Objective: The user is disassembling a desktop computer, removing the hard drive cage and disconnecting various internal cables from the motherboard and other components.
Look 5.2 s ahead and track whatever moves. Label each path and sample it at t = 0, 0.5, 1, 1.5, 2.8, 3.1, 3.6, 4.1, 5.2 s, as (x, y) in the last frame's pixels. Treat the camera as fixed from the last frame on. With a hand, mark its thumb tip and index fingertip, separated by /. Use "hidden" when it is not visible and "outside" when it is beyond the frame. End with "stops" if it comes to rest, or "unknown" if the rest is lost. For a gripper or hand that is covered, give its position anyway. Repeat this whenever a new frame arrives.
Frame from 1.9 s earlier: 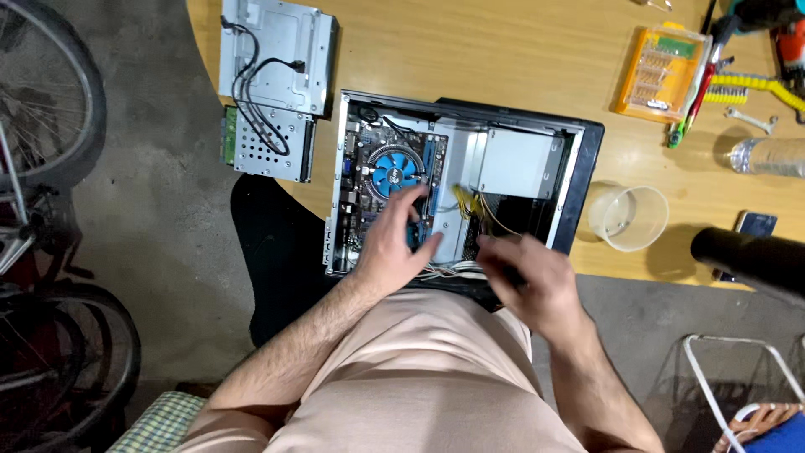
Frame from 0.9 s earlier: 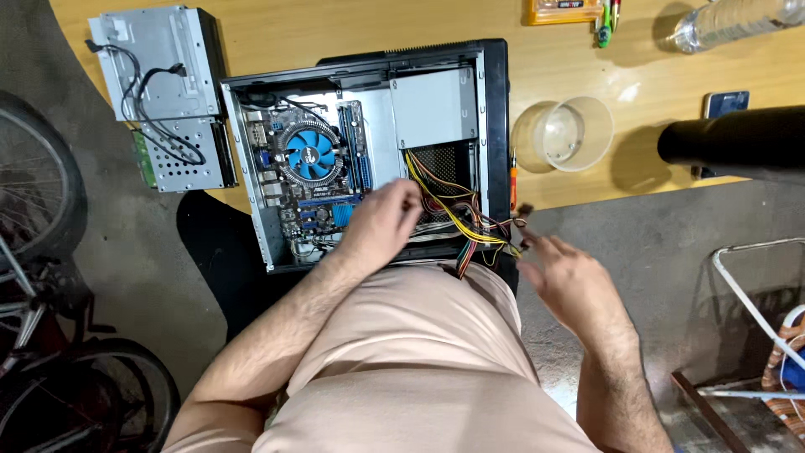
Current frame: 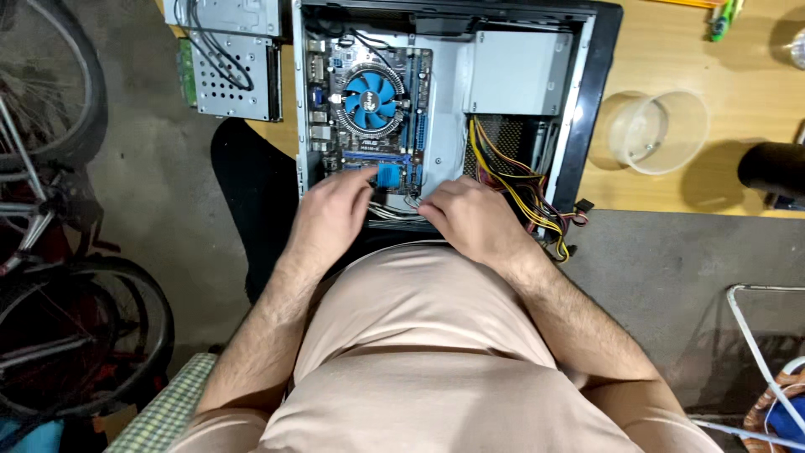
white header cables: (392, 214) (392, 214) (367, 207) (347, 209) (344, 210) (344, 206) (343, 204) (374, 208) (374, 225)
left hand: (371, 195)/(382, 181) (306, 172)/(311, 157) (303, 185)/(297, 181) (301, 163)/(306, 164) (301, 162)/(305, 163) (302, 160)/(305, 159) (301, 162)/(302, 159) (353, 207)/(346, 192) (333, 243)/(324, 254)
right hand: (423, 208)/(424, 206) (416, 221)/(419, 208) (376, 203)/(372, 198) (339, 195)/(346, 197) (332, 189)/(344, 192) (331, 187)/(344, 191) (338, 195)/(340, 193) (370, 190)/(355, 181) (390, 194)/(376, 191)

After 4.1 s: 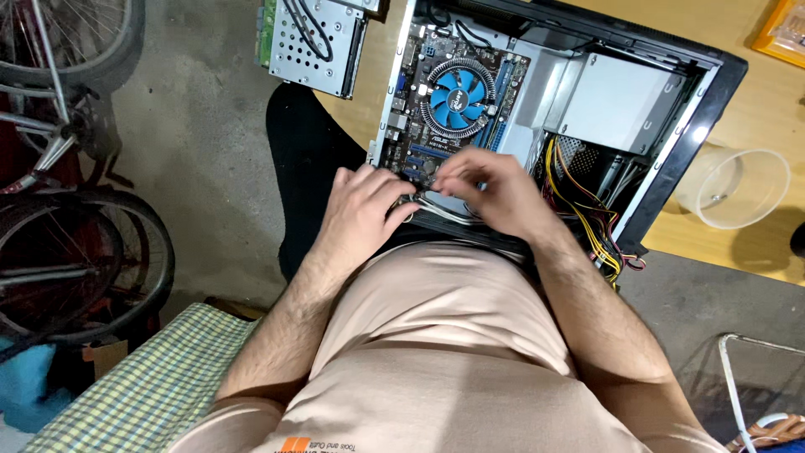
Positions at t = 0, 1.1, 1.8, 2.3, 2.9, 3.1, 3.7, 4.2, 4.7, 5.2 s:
white header cables: (434, 208) (432, 225) (419, 215) (414, 213) (413, 212) (413, 205) (427, 219) stops
left hand: (418, 205)/(413, 188) (394, 239)/(382, 247) (404, 212)/(392, 214) (377, 179)/(368, 139) (373, 175)/(370, 138) (375, 178)/(368, 135) (401, 219)/(402, 214) (418, 215)/(410, 211) (420, 225)/(411, 211) (420, 225)/(409, 210)
right hand: (442, 193)/(431, 181) (461, 201)/(448, 195) (411, 197)/(420, 187) (407, 185)/(415, 184) (407, 184)/(414, 184) (407, 186)/(411, 178) (436, 192)/(435, 187) (426, 194)/(432, 183) stops

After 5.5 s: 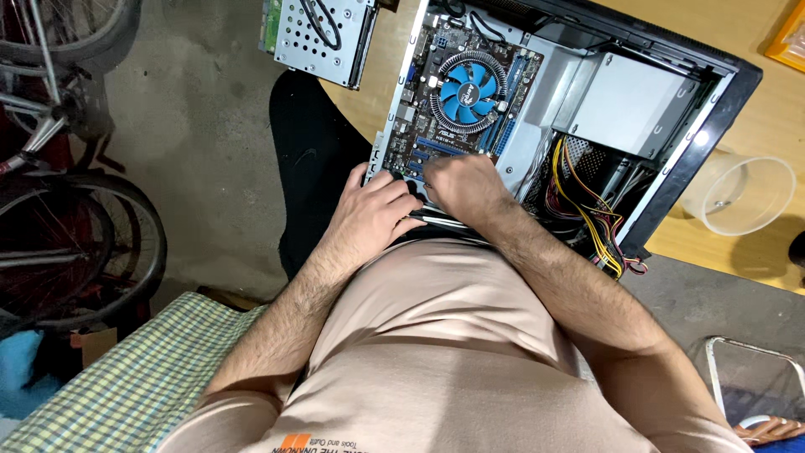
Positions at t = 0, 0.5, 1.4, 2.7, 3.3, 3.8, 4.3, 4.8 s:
white header cables: (435, 219) (433, 218) (430, 218) (432, 213) (458, 210) (441, 208) (447, 214) (463, 214)
left hand: (427, 221)/(414, 207) (430, 224)/(414, 208) (426, 209)/(428, 201) (426, 207)/(426, 201) (460, 204)/(458, 196) (414, 202)/(411, 197) (411, 222)/(412, 211) (443, 205)/(419, 200)
right hand: (428, 186)/(441, 186) (427, 197)/(442, 191) (433, 228)/(436, 234) (440, 216)/(441, 215) (455, 202)/(450, 192) (462, 227)/(459, 206) (479, 233)/(489, 195) (527, 222)/(528, 185)

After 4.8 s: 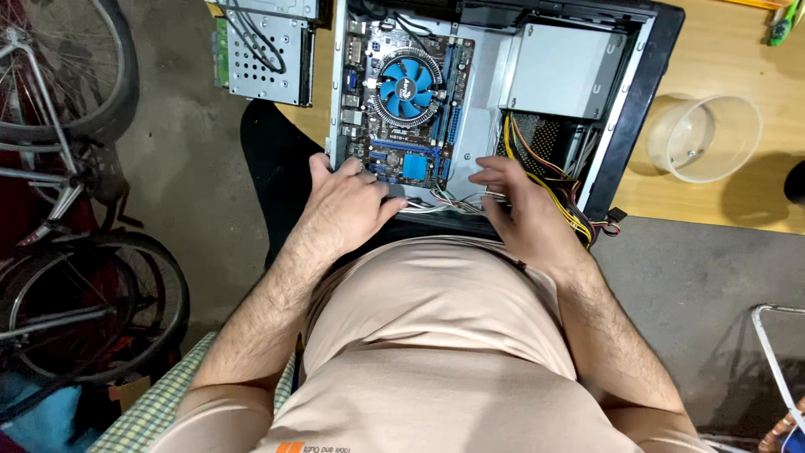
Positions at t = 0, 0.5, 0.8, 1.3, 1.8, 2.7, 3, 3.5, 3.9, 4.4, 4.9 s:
white header cables: (425, 208) (421, 214) (420, 209) (444, 210) stops
left hand: (402, 201)/(381, 201) (395, 218)/(400, 207) (404, 201)/(390, 205) (429, 200)/(431, 203) (431, 195)/(440, 174) (425, 206)/(426, 204) (423, 203)/(422, 202) (423, 202)/(422, 204) (423, 204)/(426, 206) stops
right hand: (484, 204)/(475, 167) (483, 187)/(471, 169) (440, 196)/(437, 180) (456, 195)/(454, 188) (448, 191)/(443, 190) (441, 190)/(438, 187) (441, 188)/(439, 185) (446, 191)/(443, 187) (445, 186)/(442, 183) (444, 192)/(444, 189) (444, 196)/(438, 191)

